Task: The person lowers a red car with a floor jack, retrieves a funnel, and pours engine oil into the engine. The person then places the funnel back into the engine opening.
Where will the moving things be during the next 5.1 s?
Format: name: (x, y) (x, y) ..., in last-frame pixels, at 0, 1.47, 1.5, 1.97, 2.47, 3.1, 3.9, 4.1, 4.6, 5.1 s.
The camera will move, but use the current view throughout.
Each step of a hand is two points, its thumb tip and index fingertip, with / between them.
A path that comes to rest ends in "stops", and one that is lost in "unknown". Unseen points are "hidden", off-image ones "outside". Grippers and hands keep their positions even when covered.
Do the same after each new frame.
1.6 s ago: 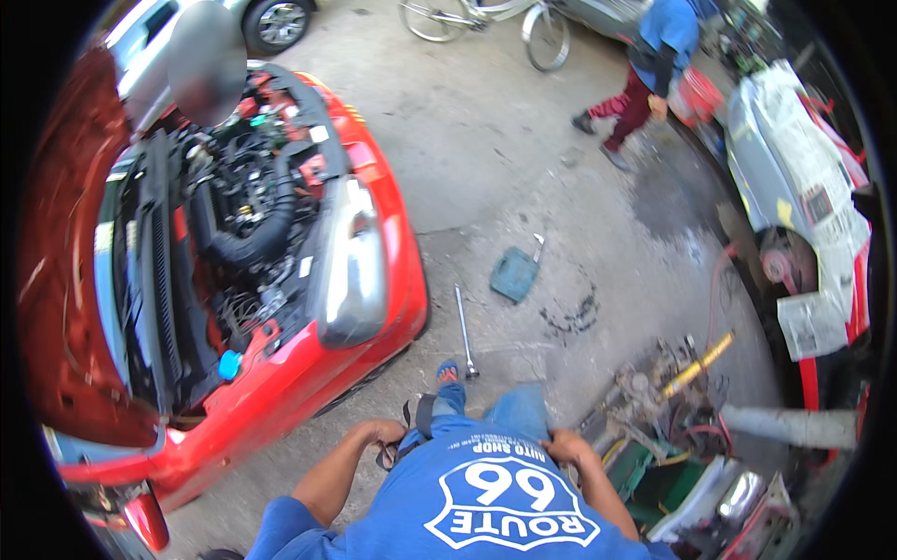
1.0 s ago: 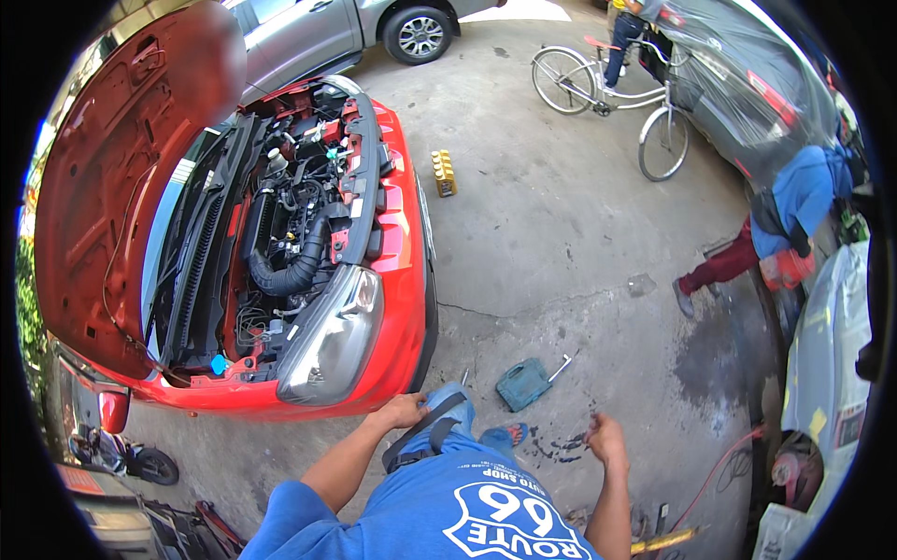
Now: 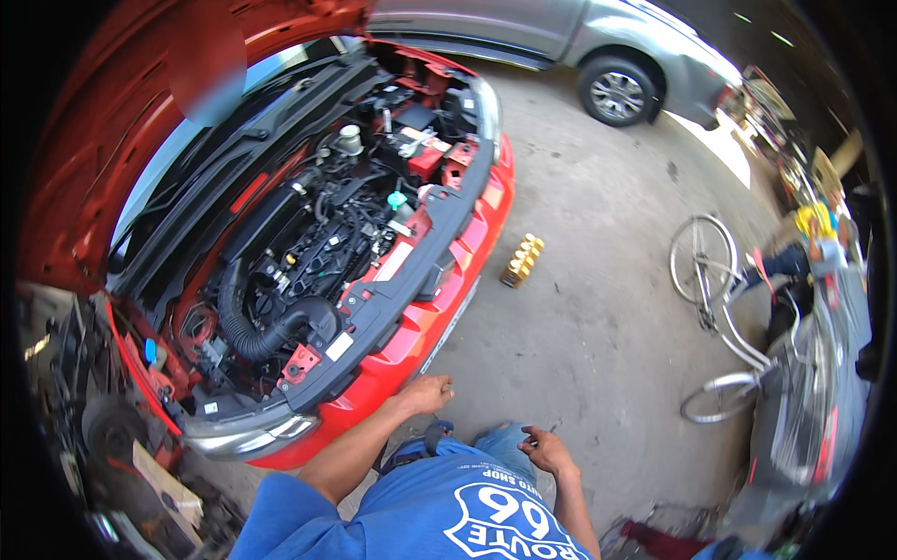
black oil filler cap: (262, 302) (254, 327) (253, 328) hidden hidden (255, 330) (385, 167) (433, 165) (443, 170) (449, 143)
left hand: (451, 394)/(448, 382) (261, 331)/(253, 337) (260, 332)/(252, 339) (257, 332)/(248, 338) (256, 344)/(246, 349) (261, 338)/(253, 343) (368, 181)/(383, 197) (417, 177)/(439, 184) (430, 192)/(448, 193) (469, 184)/(478, 194)
right hand: (518, 447)/(525, 431) (470, 157)/(468, 151) (469, 158)/(467, 152) (464, 161)/(462, 153) (464, 161)/(462, 155) (468, 159)/(464, 154) (465, 160)/(464, 153) (460, 175)/(445, 144) (456, 188)/(433, 166) (452, 151)/(449, 138)

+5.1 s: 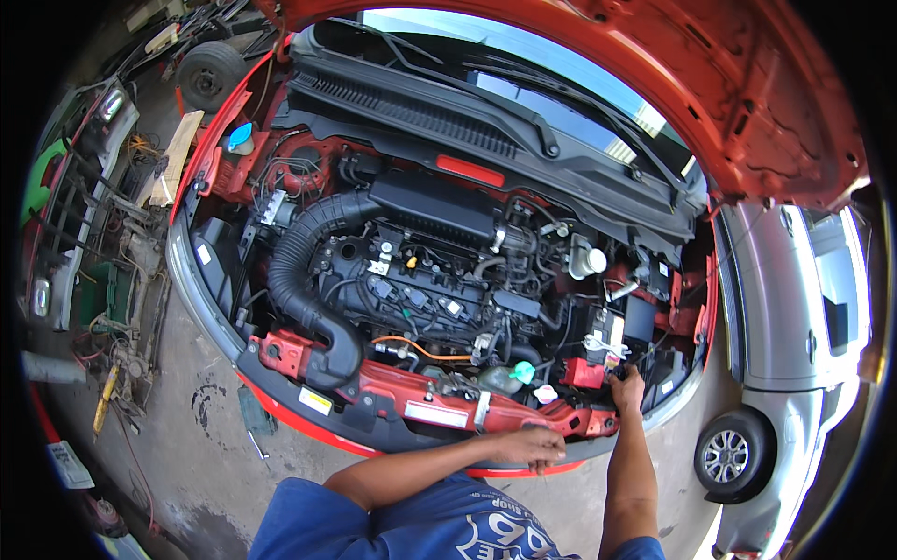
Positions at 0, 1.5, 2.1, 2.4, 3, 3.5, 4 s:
left hand: (564, 455)/(556, 462) (493, 471)/(489, 470) (495, 505)/(490, 500) (583, 531)/(580, 529) (614, 536)/(613, 533) (665, 520)/(665, 517) (679, 541)/(677, 540)
right hand: (611, 378)/(626, 367) outside/(355, 554) outside outside outside outside outside

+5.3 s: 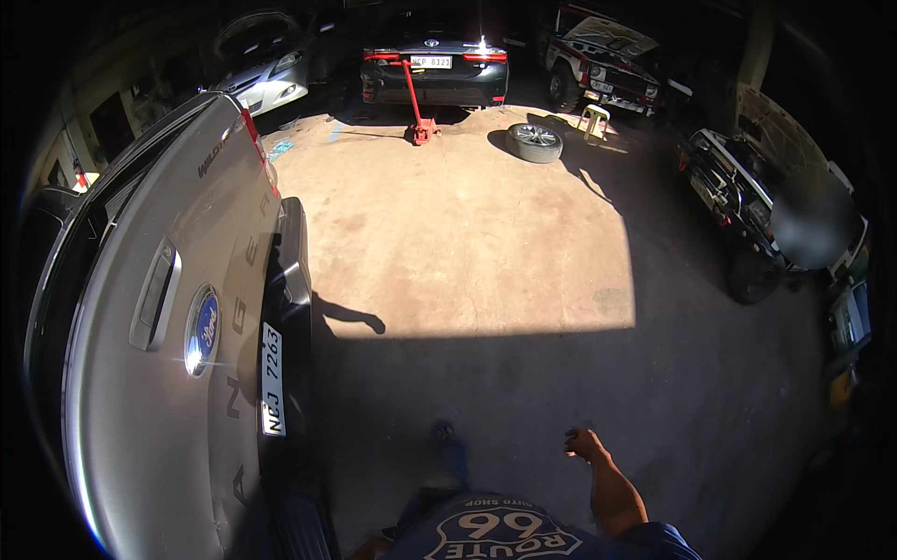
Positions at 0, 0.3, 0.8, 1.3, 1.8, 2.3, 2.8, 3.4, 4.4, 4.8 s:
left hand: (392, 543)/(389, 547) (389, 412)/(387, 408) (377, 328)/(379, 331) (352, 189)/(353, 191) (340, 162)/(341, 165) (316, 145)/(316, 148) (304, 131)/(305, 133) (297, 125)/(298, 126) (336, 89)/(336, 90) (361, 71)/(362, 73)
right hand: (564, 450)/(565, 438) (550, 416)/(548, 417) (506, 270)/(505, 270) (460, 209)/(458, 212) (422, 161)/(423, 165) (381, 133)/(380, 136) (364, 122)/(366, 125) (350, 102)/(350, 104) (351, 87)/(352, 88) (363, 77)/(365, 79)

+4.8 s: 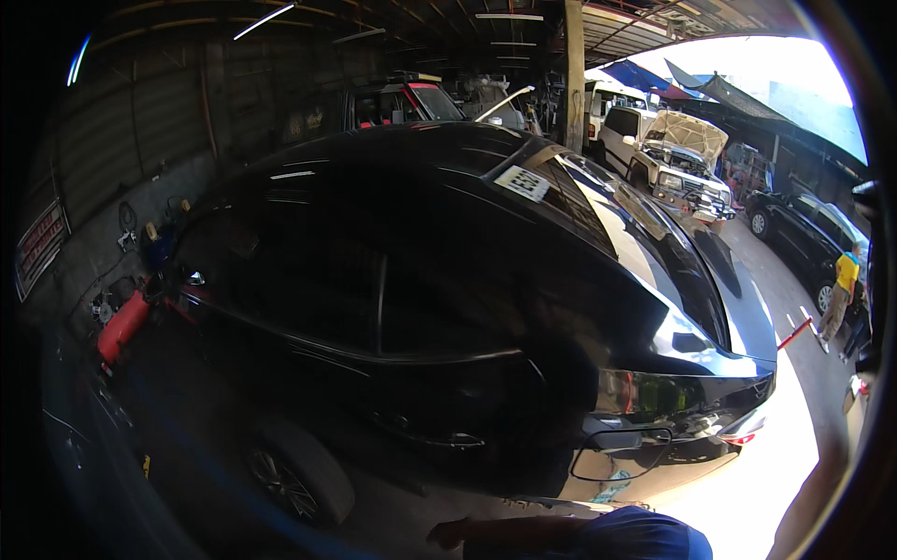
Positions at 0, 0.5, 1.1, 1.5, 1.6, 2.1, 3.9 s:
left hand: (375, 544)/(374, 540) outside (236, 531)/(238, 531) (216, 489)/(218, 492) (217, 487)/(221, 492) (188, 476)/(189, 480) (139, 337)/(139, 341)
right hand: (435, 543)/(426, 537) (344, 491)/(336, 487) (295, 471)/(292, 468) (250, 447)/(248, 444) (242, 445)/(242, 441) (213, 407)/(216, 407) (177, 288)/(178, 291)

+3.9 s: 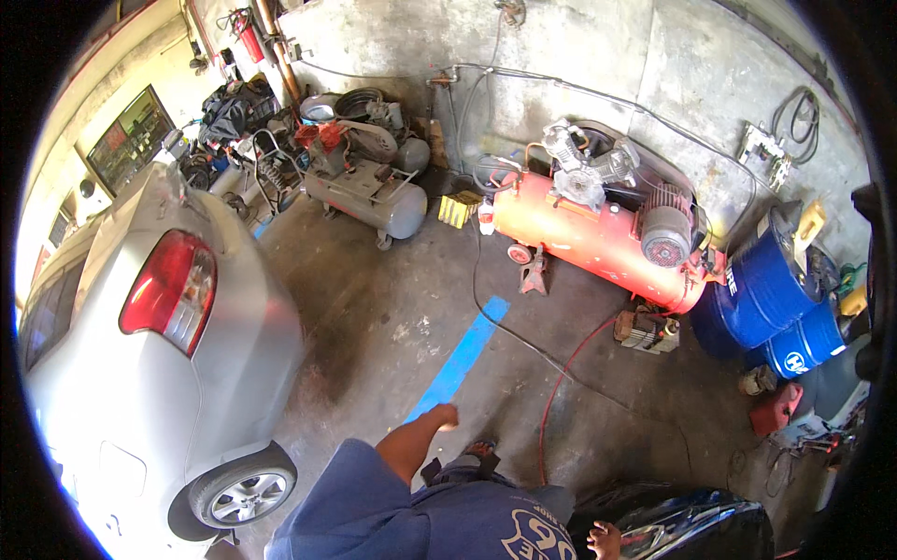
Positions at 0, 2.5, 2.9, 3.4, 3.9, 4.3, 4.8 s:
black plastic funnel: hidden (833, 323) (843, 316) (848, 317) (829, 292) (779, 266) (710, 290)
left hand: (453, 424)/(449, 422) (730, 378)/(723, 379) (733, 362)/(731, 361) (713, 369)/(711, 371) (706, 367)/(703, 365) (706, 418)/(705, 421) (698, 446)/(693, 451)
right hand: (595, 529)/(591, 525) (844, 324)/(843, 316) (850, 316)/(850, 316) (844, 322)/(843, 321) (833, 293)/(830, 286) (792, 260)/(788, 254) (721, 276)/(719, 277)

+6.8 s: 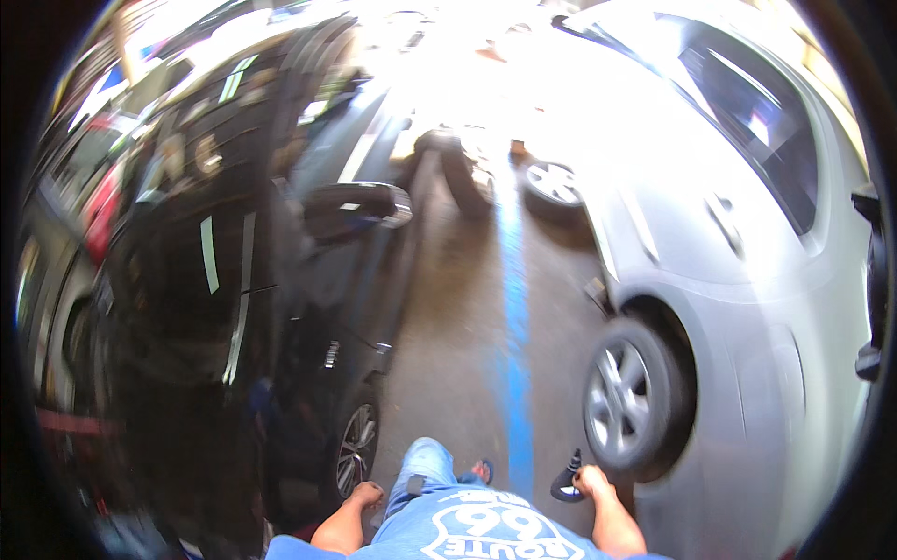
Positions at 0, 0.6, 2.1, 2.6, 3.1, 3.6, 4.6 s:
black plastic funnel: (568, 480) (559, 270) (529, 116) (522, 105) (514, 79) (501, 70) (492, 67)
left hand: (380, 494)/(383, 498) (421, 335)/(423, 338) (478, 166)/(474, 172) (472, 158)/(468, 165) (470, 94)/(469, 97) (457, 99)/(455, 102) (441, 67)/(441, 69)
right hand: (573, 481)/(575, 480) (574, 280)/(572, 280) (535, 117)/(534, 118) (528, 104)/(526, 106) (519, 80)/(519, 80) (504, 70)/(505, 71) (494, 66)/(495, 67)

